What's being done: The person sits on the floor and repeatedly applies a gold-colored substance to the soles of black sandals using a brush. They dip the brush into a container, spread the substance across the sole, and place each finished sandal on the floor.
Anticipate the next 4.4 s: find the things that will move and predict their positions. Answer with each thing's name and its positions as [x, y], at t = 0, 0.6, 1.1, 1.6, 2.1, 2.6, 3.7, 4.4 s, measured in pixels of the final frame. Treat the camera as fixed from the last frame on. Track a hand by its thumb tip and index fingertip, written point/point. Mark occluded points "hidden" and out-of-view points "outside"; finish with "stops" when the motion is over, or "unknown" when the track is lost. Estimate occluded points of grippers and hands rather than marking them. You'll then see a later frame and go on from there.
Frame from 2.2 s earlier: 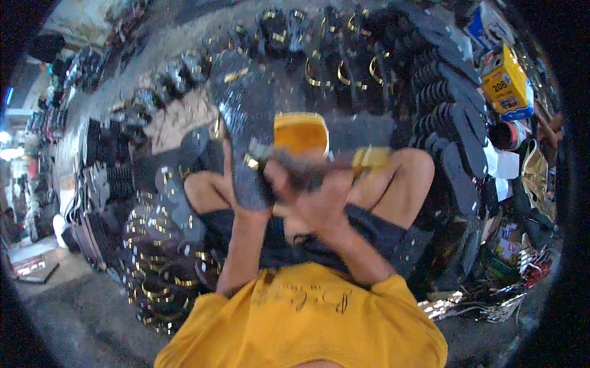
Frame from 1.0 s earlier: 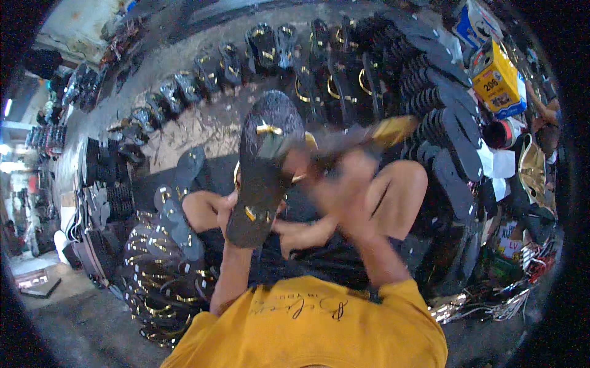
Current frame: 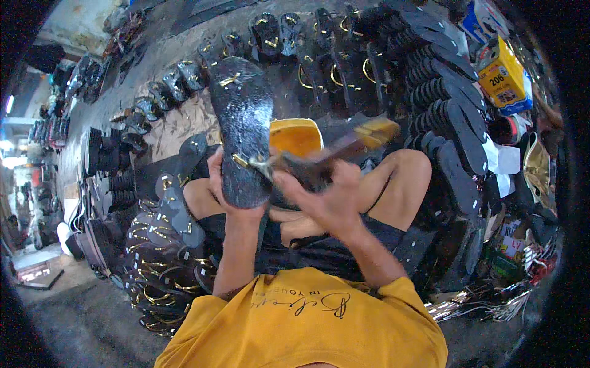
wooden brush with yellow-tipped handle: [323, 158] [340, 35] [422, 98] [404, 86] [286, 143] [337, 147] [330, 86] [283, 231]
black sandal with gold straps: [243, 132] [275, 165] [284, 90] [278, 88] stops
black sandal with gold straps: hidden hidden hidden hidden [111, 217] [223, 218] [255, 183] [248, 145]
left hand: [216, 146]/[240, 129] [241, 187]/[257, 160] [278, 99]/[278, 97] [134, 176]/[129, 182] [106, 213]/[107, 223] [227, 239]/[226, 228] [217, 209]/[250, 193] [229, 160]/[248, 140]
right hand: [279, 175]/[293, 157] [305, 48]/[322, 45] [404, 85]/[407, 94] [395, 91]/[405, 84] [286, 144]/[291, 139] [330, 145]/[337, 142] [272, 141]/[285, 125] [262, 229]/[261, 222]

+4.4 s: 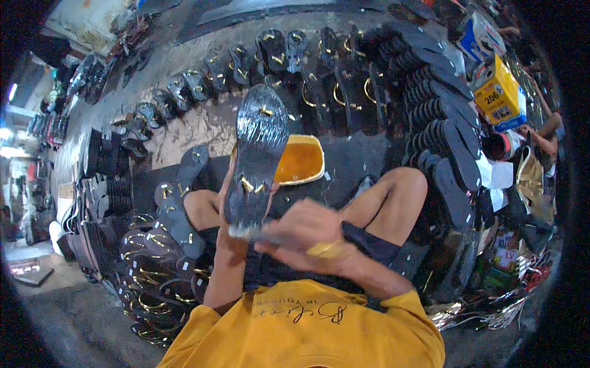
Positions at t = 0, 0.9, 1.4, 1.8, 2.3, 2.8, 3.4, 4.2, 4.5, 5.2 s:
wooden brush with yellow-tipped handle: [290, 242] [352, 130] [267, 267] [383, 107] [392, 122] [302, 154] [347, 154] [278, 122] [342, 115] [278, 150]
black sandal with gold straps: [256, 158] [255, 151] [258, 154] [225, 106] [244, 110] stops
black sandal with gold straps: hidden hidden hidden hidden hidden [150, 222] [205, 229] [233, 221] [254, 210] [257, 185]
left hand: [238, 172]/[257, 154] [238, 175]/[247, 156] [240, 161]/[261, 139] [216, 118]/[223, 104] [233, 131]/[229, 123] [150, 219]/[142, 219] [219, 246]/[207, 229] [222, 218]/[251, 211] [224, 224]/[246, 212] [234, 189]/[249, 176]
right hand: [270, 240]/[270, 233] [307, 150]/[318, 150] [255, 262]/[254, 239] [356, 104]/[360, 103] [387, 114]/[388, 122] [300, 157]/[306, 153] [340, 154]/[347, 157] [256, 147]/[262, 134] [303, 125]/[317, 117] [252, 197]/[253, 178]

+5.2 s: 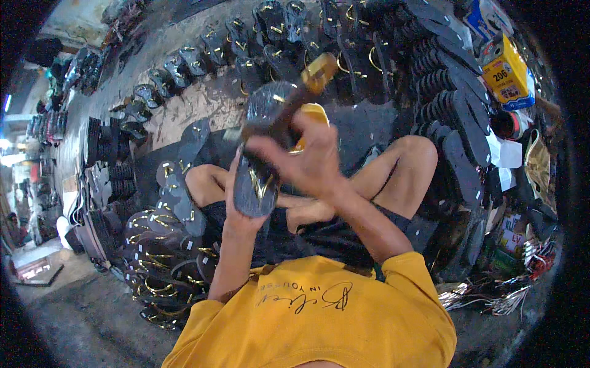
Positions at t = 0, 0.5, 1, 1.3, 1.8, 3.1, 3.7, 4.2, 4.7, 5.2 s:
wooden brush with yellow-tipped handle: [284, 115] [309, 164] [358, 92] [313, 147] [383, 99] [364, 121] [306, 101] [326, 108] [289, 206] [319, 127]
black sandal with gold straps: [262, 149] [258, 122] [264, 133] [260, 129] [214, 92] [220, 89] stops
black sandal with gold straps: hidden hidden hidden hidden hidden [117, 180] [251, 162] [250, 173] [258, 144] [255, 133]
left hand: [237, 160]/[254, 145] [229, 148]/[249, 133] [230, 150]/[258, 134] [242, 156]/[263, 142] [219, 100]/[220, 95] [142, 199]/[129, 190] [220, 183]/[247, 166] [220, 198]/[250, 184] [224, 176]/[248, 159] [229, 139]/[252, 125]
right hand: [256, 166]/[258, 146] [272, 174]/[288, 165] [310, 102]/[328, 102] [268, 163]/[287, 157] [360, 94]/[368, 97] [357, 120]/[361, 123] [290, 127]/[299, 109] [282, 127]/[292, 114] [270, 217]/[270, 203] [252, 199]/[259, 169]

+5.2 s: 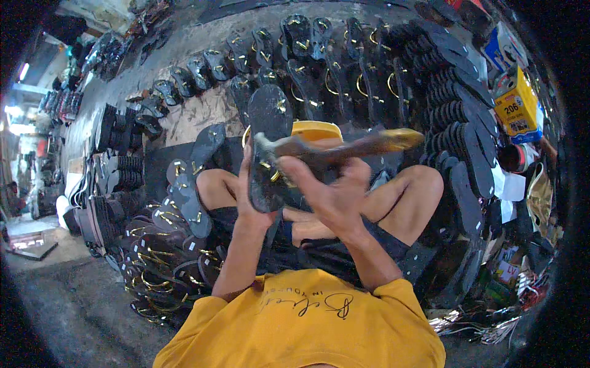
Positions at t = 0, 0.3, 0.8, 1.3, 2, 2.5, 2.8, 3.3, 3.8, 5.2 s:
wooden brush with yellow-tipped handle: [332, 150] [306, 200] [315, 214] [393, 107] [401, 115] [332, 137] [359, 156] [396, 107] [317, 172] [332, 164]
black sandal with gold straps: [268, 147] [260, 137] [268, 136] [205, 115] [217, 111] stops
black sandal with gold straps: [206, 145] [206, 145] [206, 145] [206, 148] [205, 152] [147, 163] [144, 181] [245, 184] [264, 178] [271, 136]
left hand: [244, 152]/[266, 139] [243, 171]/[261, 150] [240, 157]/[262, 146] [193, 133]/[199, 117] [209, 162]/[190, 144] [150, 192]/[134, 186] [161, 227]/[151, 213] [218, 199]/[246, 188] [227, 197]/[256, 185] [244, 154]/[263, 137]
right hand: [262, 211]/[272, 184] [265, 195]/[276, 184] [288, 203]/[293, 195] [359, 101]/[366, 100] [394, 109]/[394, 110] [333, 134]/[339, 131] [363, 146]/[369, 149] [382, 108]/[391, 93] [287, 184]/[292, 171] [292, 165]/[308, 151]

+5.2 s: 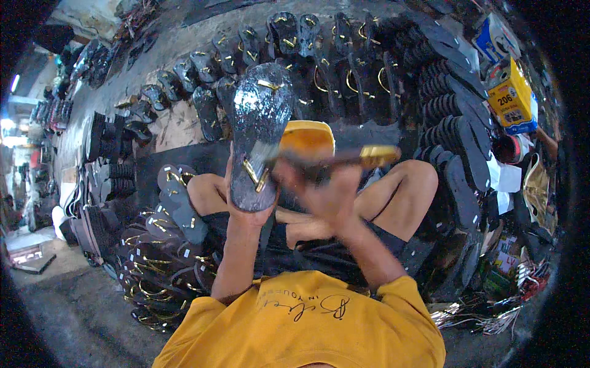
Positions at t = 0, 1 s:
wooden brush with yellow-tipped handle: [323, 163] [373, 99]
black sandal with gold straps: [259, 136] [252, 34]
left hand: [232, 156]/[251, 138] [243, 61]/[236, 44]
right hand: [281, 166]/[297, 150] [349, 101]/[356, 99]

